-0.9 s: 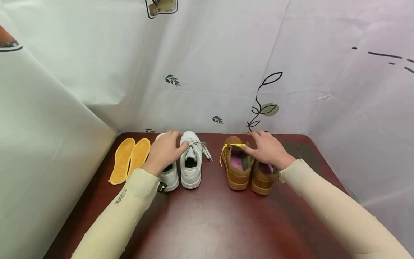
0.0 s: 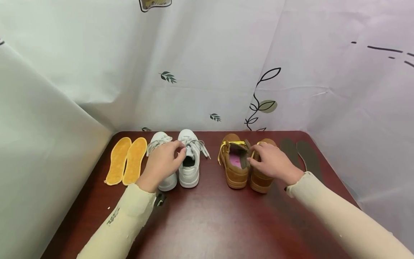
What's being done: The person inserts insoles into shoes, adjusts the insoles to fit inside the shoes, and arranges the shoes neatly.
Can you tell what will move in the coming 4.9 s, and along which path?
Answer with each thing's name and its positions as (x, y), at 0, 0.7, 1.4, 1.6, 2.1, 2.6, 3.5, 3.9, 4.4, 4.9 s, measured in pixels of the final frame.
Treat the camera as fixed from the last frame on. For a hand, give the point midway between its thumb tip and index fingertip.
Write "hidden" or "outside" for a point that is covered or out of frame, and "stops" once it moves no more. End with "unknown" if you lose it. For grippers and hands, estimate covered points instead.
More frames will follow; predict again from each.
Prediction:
brown shoe with yellow laces: (235, 161) (235, 161) (234, 160) (234, 160) (233, 156) (233, 149) (224, 158) (225, 173) (224, 184) (220, 186)
left hand: (181, 149) (189, 156) (191, 160) (192, 161) (194, 158) (204, 160) (208, 145) (213, 161) (214, 172) (213, 175)
right hand: (248, 158) (241, 169) (239, 180) (239, 180) (238, 178) (237, 174) (230, 196) (227, 210) (226, 218) (220, 216)

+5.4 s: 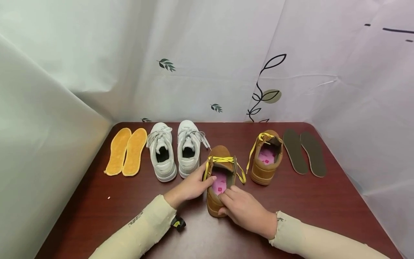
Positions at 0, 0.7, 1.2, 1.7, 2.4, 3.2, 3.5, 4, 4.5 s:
right hand: (217, 211) (217, 211) (220, 208) (220, 208) (219, 207) (265, 156) (287, 138) (296, 138) (292, 148)

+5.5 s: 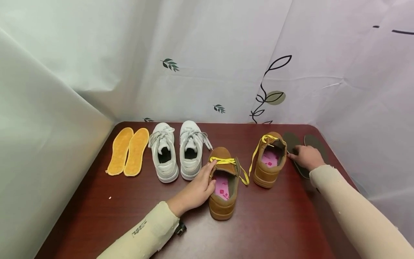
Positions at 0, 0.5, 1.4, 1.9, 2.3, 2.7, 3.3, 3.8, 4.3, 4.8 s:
dark olive insole: (296, 155) (297, 157) (305, 151) (304, 145) (288, 153) (271, 163) (249, 195) (252, 204) (251, 203) (240, 202)
right hand: (292, 154) (292, 155) (299, 149) (298, 138) (280, 144) (264, 157) (242, 196) (243, 205) (242, 204) (228, 195)

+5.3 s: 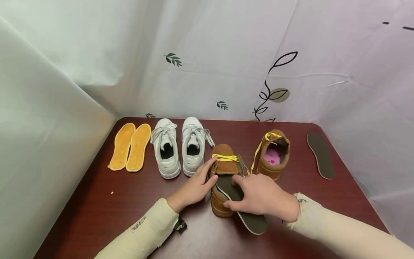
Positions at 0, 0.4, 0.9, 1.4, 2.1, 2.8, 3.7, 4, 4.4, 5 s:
dark olive insole: (238, 198) (238, 196) (231, 190) (233, 190) (231, 190) (228, 189) (226, 186) (226, 185) (224, 182) (224, 182)

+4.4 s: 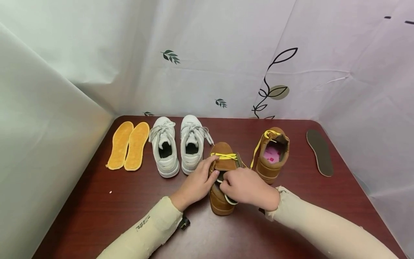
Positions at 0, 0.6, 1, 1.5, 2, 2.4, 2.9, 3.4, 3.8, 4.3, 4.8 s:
brown shoe with yellow laces: (223, 178) (224, 178) (224, 178) (224, 177) (225, 178) (224, 178) (224, 178) (224, 177) (226, 175) (232, 158) (241, 140)
dark olive insole: (223, 181) (222, 182) (221, 180) (222, 176) (223, 183) (223, 182) (224, 182) (223, 181) (226, 178) (233, 165) (241, 146)
left hand: (216, 165) (216, 166) (216, 166) (216, 166) (216, 166) (216, 166) (212, 164) (210, 175) (211, 172) (216, 157) (225, 147)
right hand: (226, 189) (225, 196) (224, 191) (217, 191) (225, 207) (226, 209) (226, 212) (225, 212) (228, 207) (233, 190) (238, 169)

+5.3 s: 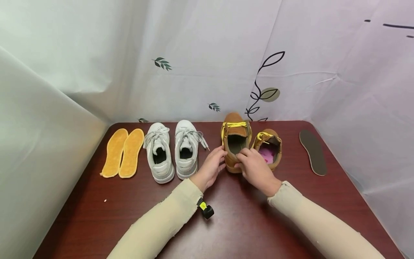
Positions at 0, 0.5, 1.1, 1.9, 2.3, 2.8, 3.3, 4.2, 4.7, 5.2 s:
brown shoe with yellow laces: (267, 153) (267, 153) (267, 153) (267, 153) (267, 153) (264, 155) (268, 138) (237, 136) (221, 159) (215, 168)
left hand: (224, 150) (226, 153) (225, 155) (221, 171) (218, 175) (214, 175) (213, 166) (219, 146) (213, 168) (206, 174)
right hand: (233, 164) (238, 163) (236, 162) (249, 158) (258, 173) (258, 177) (264, 166) (240, 180) (219, 199) (215, 208)

